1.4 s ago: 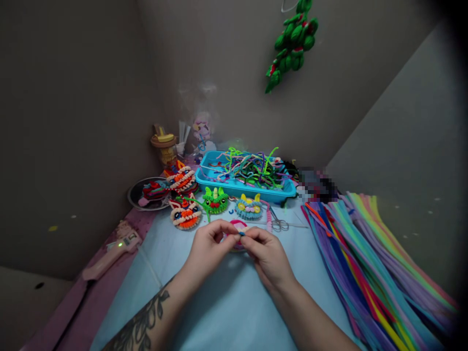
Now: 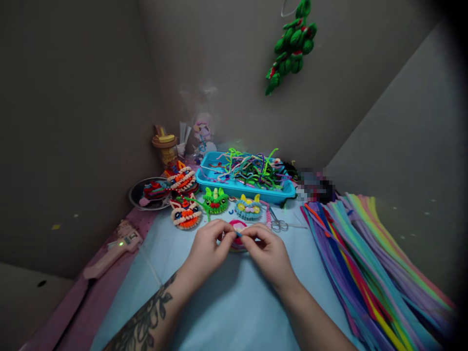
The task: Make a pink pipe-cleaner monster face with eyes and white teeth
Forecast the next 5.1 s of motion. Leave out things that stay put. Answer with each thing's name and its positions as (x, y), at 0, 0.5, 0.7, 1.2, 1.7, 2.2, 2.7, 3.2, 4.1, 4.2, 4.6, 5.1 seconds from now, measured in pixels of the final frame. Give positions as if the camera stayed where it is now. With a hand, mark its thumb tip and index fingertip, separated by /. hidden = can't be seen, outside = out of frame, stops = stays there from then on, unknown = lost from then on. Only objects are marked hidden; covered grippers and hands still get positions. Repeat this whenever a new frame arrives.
right hand: (243, 237)/(240, 240) (239, 239)/(238, 242) (237, 240)/(239, 244) (239, 238)/(240, 245) (243, 241)/(246, 248) (243, 245)/(238, 250) (248, 240)/(238, 232) (243, 243)/(233, 232) (244, 238)/(243, 241) (244, 239)/(242, 243) (242, 241)/(234, 239) (244, 237)/(243, 240)

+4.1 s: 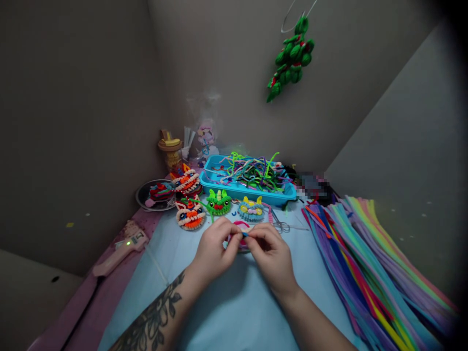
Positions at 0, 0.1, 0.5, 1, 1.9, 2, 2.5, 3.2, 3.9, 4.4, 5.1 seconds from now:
black craft eye with blue pipe-cleaner rim: (244, 234) (244, 233) (241, 231) (246, 233) (243, 236) (243, 235) (244, 232) (244, 236) (245, 237) (245, 237) (248, 243)
left hand: (239, 234)/(242, 240) (238, 235)/(242, 239) (236, 232)/(239, 238) (241, 234)/(243, 240) (241, 237)/(244, 239) (241, 234)/(242, 238) (245, 232)/(241, 237) (246, 235)/(244, 240) (248, 237)/(244, 240) (247, 237)/(245, 240) (248, 244)/(254, 238)
right hand: (248, 237)/(248, 240) (248, 237)/(247, 241) (247, 239)/(239, 237) (249, 236)/(247, 239) (248, 237)/(245, 242) (248, 236)/(245, 237) (247, 238)/(243, 231) (248, 240)/(245, 240) (247, 238)/(245, 241) (246, 239)/(248, 244) (251, 242)/(254, 247)

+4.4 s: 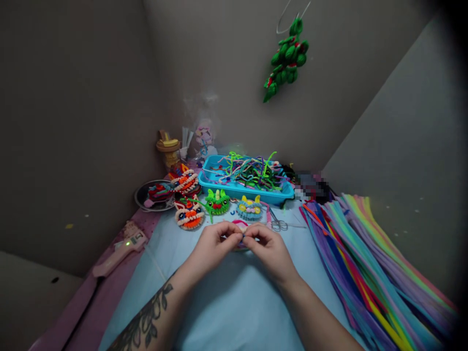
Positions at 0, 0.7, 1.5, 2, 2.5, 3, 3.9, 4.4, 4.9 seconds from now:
black craft eye with blue pipe-cleaner rim: (243, 236) (246, 242) (245, 245) (246, 239) (247, 241) (247, 248) (247, 238) (243, 238) (240, 236)
left hand: (244, 236)/(243, 239) (246, 243)/(252, 236) (246, 245)/(250, 241) (246, 242)/(250, 234) (245, 244)/(251, 234) (246, 250)/(256, 243) (240, 238)/(249, 227) (244, 238)/(242, 243) (242, 234)/(237, 243)
right hand: (244, 238)/(246, 243) (249, 240)/(252, 245) (248, 244)/(250, 248) (249, 240)/(251, 245) (249, 242)/(252, 247) (250, 247)/(248, 249) (250, 241)/(254, 244) (244, 239)/(248, 245) (246, 238)/(243, 236)

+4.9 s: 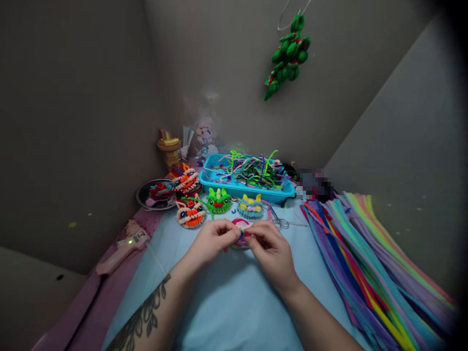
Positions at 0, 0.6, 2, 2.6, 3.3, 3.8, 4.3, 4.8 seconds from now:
left hand: (244, 232)/(239, 241) (244, 234)/(241, 243) (242, 232)/(237, 240) (244, 238)/(242, 244) (244, 238)/(243, 245) (243, 232)/(242, 240) (242, 236)/(238, 244) (237, 239)/(242, 236)
right hand: (248, 236)/(245, 235) (251, 239)/(245, 238) (263, 225)/(262, 221) (248, 236)/(244, 240) (247, 236)/(247, 243) (249, 233)/(250, 240) (247, 233)/(249, 241) (252, 232)/(251, 243)

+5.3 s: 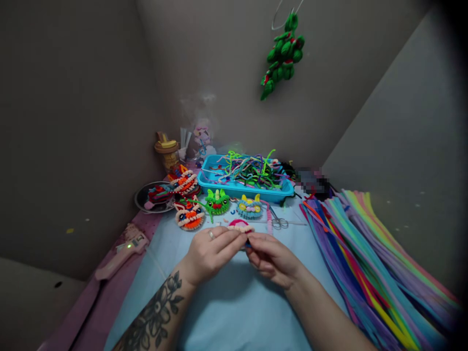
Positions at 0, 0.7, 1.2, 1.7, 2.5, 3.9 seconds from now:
black craft eye with blue pipe-cleaner rim: (247, 243) (243, 235) (243, 241) (246, 233) (235, 230) hidden
left hand: (237, 244)/(247, 238) (240, 234)/(241, 240) (240, 240)/(242, 247) (243, 238)/(243, 241) (232, 230)/(232, 236) (231, 235)/(232, 240)
right hand: (246, 237)/(249, 248) (244, 236)/(245, 243) (244, 240)/(247, 243) (247, 231)/(250, 235) (251, 229)/(251, 229) (239, 237)/(233, 234)

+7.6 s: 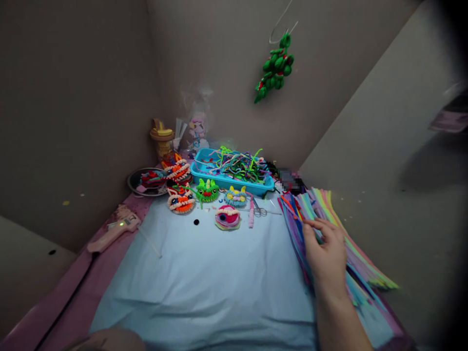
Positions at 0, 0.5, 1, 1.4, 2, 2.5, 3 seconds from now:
white pipe cleaner: hidden hidden hidden hidden hidden (261, 119) (226, 146)
right hand: (307, 226)/(305, 223) (298, 233)/(302, 230) (294, 234)/(298, 230) (268, 218)/(271, 213) (227, 155)/(227, 158) (259, 113)/(259, 120) (231, 145)/(226, 145)

